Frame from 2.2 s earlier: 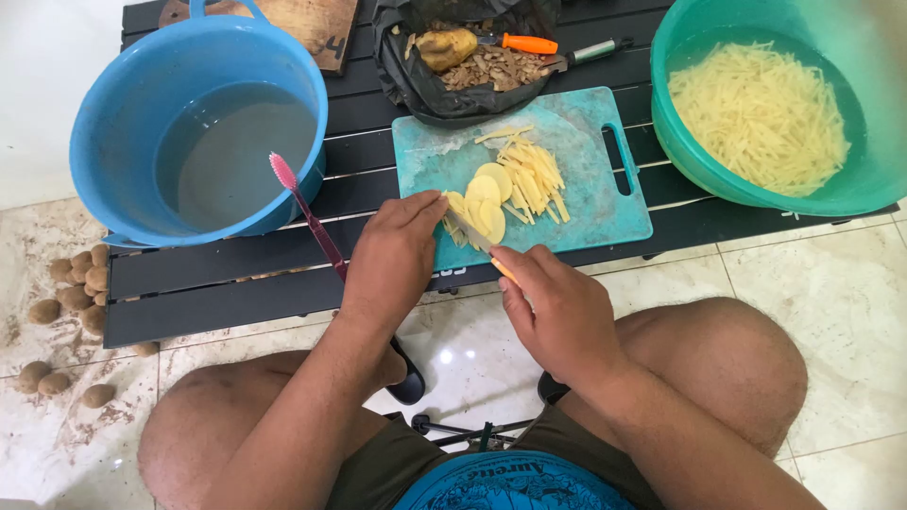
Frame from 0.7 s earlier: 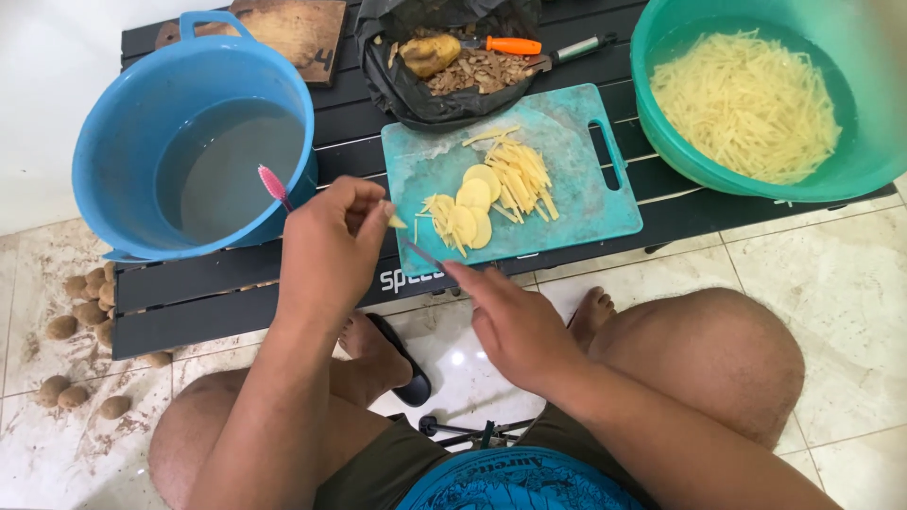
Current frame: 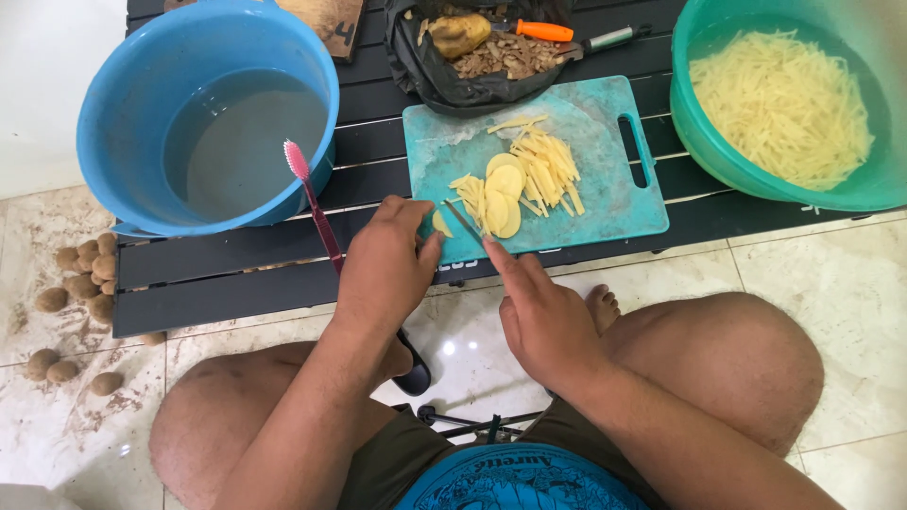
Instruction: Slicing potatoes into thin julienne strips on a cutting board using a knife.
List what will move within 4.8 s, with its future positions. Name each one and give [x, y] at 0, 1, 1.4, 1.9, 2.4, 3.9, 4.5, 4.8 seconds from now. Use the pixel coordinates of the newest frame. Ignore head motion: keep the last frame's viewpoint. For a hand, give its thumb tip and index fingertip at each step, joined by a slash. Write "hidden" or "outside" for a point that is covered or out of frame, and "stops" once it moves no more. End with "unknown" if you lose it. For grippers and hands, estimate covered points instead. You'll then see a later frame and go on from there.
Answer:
small knife with orange handle: [479, 238] [462, 236] [466, 248] [460, 238] [464, 250] [465, 250] [501, 225] [552, 192]
left hand: [433, 242]/[428, 213] [438, 237]/[431, 225] [441, 239]/[431, 224] [439, 241]/[430, 226] [436, 238]/[430, 227] [434, 238]/[430, 234] [447, 229]/[445, 223] [489, 222]/[492, 187]
right hand: [512, 297]/[482, 242] [487, 289]/[466, 235] [496, 303]/[472, 249] [488, 290]/[465, 235] [492, 303]/[466, 248] [492, 286]/[466, 235] [523, 256]/[496, 207] [571, 221]/[550, 173]

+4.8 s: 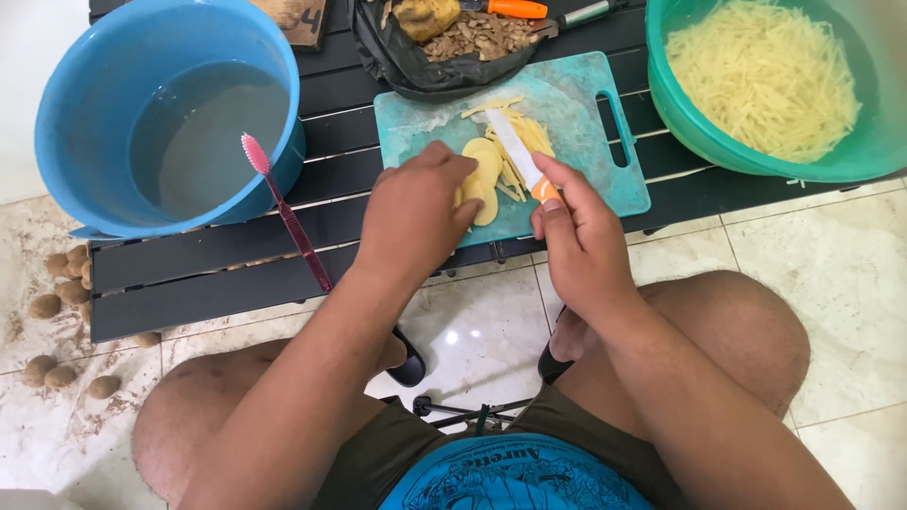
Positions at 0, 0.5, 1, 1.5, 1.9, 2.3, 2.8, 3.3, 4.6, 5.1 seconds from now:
small knife with orange handle: [531, 174] [538, 179] [491, 221] [459, 233] [472, 232] [473, 228] [465, 231] [460, 233] [441, 215] [443, 228]
partial potato slice: hidden hidden [410, 170] [402, 207] [397, 231] [401, 222] [406, 213] [418, 211] stops
left hand: [471, 207]/[474, 171] [454, 184]/[451, 173] [397, 177]/[400, 165] [396, 245]/[395, 237] [403, 247]/[393, 221] [413, 229]/[401, 229] [409, 237]/[398, 216] [418, 235]/[406, 205] [423, 228]/[415, 204] [425, 227]/[415, 208]
right hand: [552, 203]/[529, 154] [560, 207]/[537, 159] [511, 256]/[484, 215] [484, 265]/[457, 225] [494, 262]/[467, 218] [496, 260]/[470, 214] [493, 266]/[462, 212] [488, 272]/[458, 217] [466, 269]/[441, 213] [471, 284]/[448, 232]

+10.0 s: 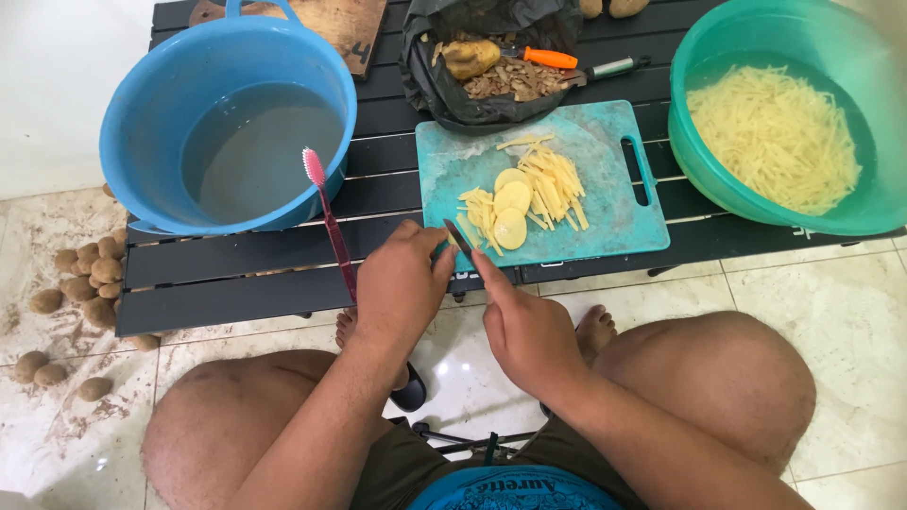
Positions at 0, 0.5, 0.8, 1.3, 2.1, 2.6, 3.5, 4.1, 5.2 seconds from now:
small knife with orange handle: [471, 254] [469, 256] [468, 254] [469, 254] [466, 251] [491, 270] [513, 254] [513, 270] [492, 259]
round potato slice: [510, 229] [510, 229] [510, 229] [510, 229] [510, 229] [510, 229] [510, 229] [514, 228] [508, 191]
left hand: [449, 255]/[444, 239] [450, 255]/[444, 238] [452, 256]/[446, 240] [451, 257]/[445, 242] [448, 252]/[446, 243] [452, 242]/[448, 229] [468, 225]/[485, 214] [497, 239]/[505, 206] [503, 191]/[510, 183]
right hand: [499, 308]/[476, 253] [496, 308]/[473, 255] [494, 305]/[472, 255] [494, 307]/[474, 251] [489, 298]/[470, 247] [511, 299]/[484, 255] [521, 278]/[504, 244] [521, 293]/[505, 265] [526, 302]/[493, 264]

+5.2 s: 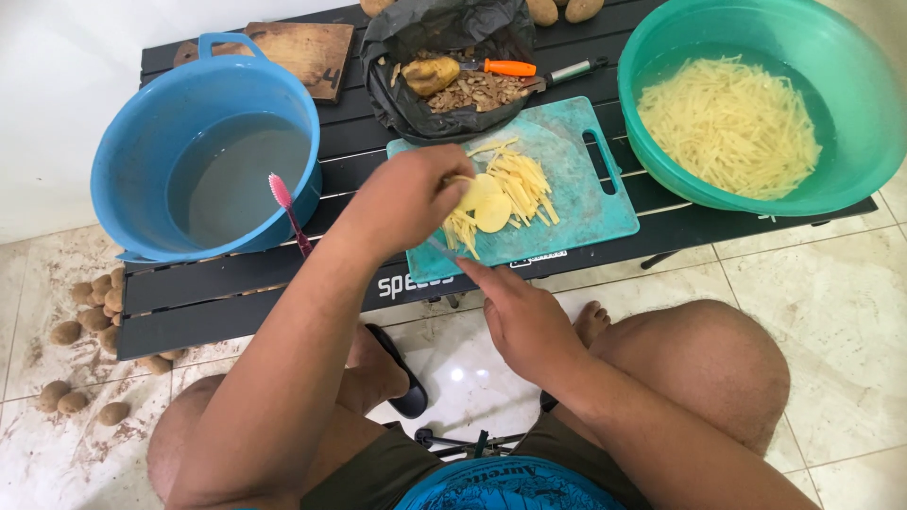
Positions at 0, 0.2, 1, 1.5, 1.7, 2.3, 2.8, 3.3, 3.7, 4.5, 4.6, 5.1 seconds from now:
small knife with orange handle: [456, 259] [458, 246] [460, 267] [452, 267] [453, 265] [450, 264] [450, 256] [448, 262] [443, 259] [445, 260] [443, 261] [436, 248]
round potato slice: [462, 193] [416, 206] [419, 246] stops
left hand: [459, 193]/[467, 185] [406, 205]/[419, 191] [425, 271]/[417, 233] [428, 266]/[419, 231] [429, 264]/[419, 230] [427, 263]/[418, 231] stops
right hand: [492, 298]/[459, 264] [492, 287]/[460, 249] [487, 316]/[463, 264] [481, 323]/[455, 270] [479, 318]/[458, 266] [475, 318]/[454, 270] [478, 310]/[457, 257] [474, 317]/[453, 263] [469, 316]/[449, 261] [473, 315]/[450, 261] [470, 316]/[448, 263] [460, 298]/[441, 245]

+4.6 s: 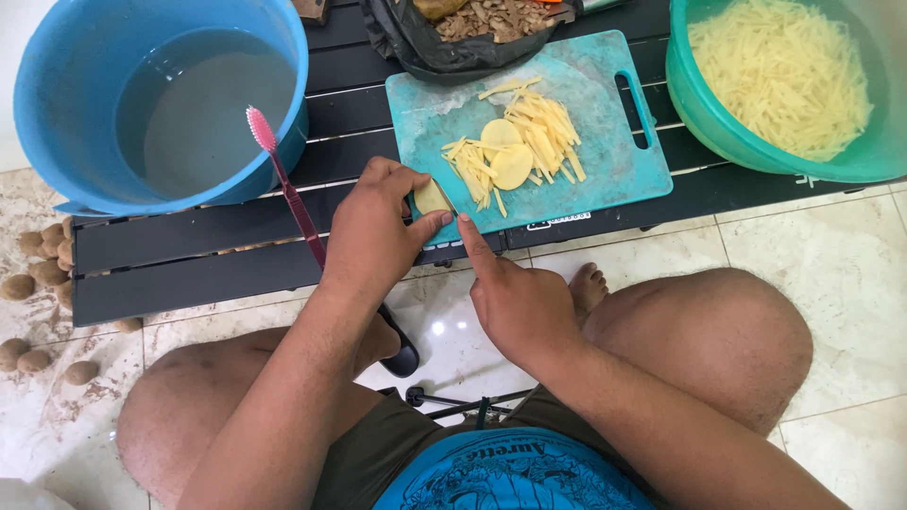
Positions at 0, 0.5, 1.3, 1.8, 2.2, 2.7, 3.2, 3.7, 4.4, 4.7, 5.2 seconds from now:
small knife with orange handle: [458, 217] [450, 202] [461, 219] [456, 213] [459, 201] [455, 218] [449, 196] [458, 217] [442, 201] [454, 206] [451, 216]
right hand: [486, 278]/[463, 219] [476, 259]/[456, 198] [489, 280]/[465, 219] [485, 277]/[461, 217] [483, 266]/[465, 201] [488, 281]/[461, 220] [474, 259]/[456, 194] [486, 283]/[460, 219] [472, 259]/[449, 198] [483, 269]/[460, 207] [481, 281]/[455, 218]

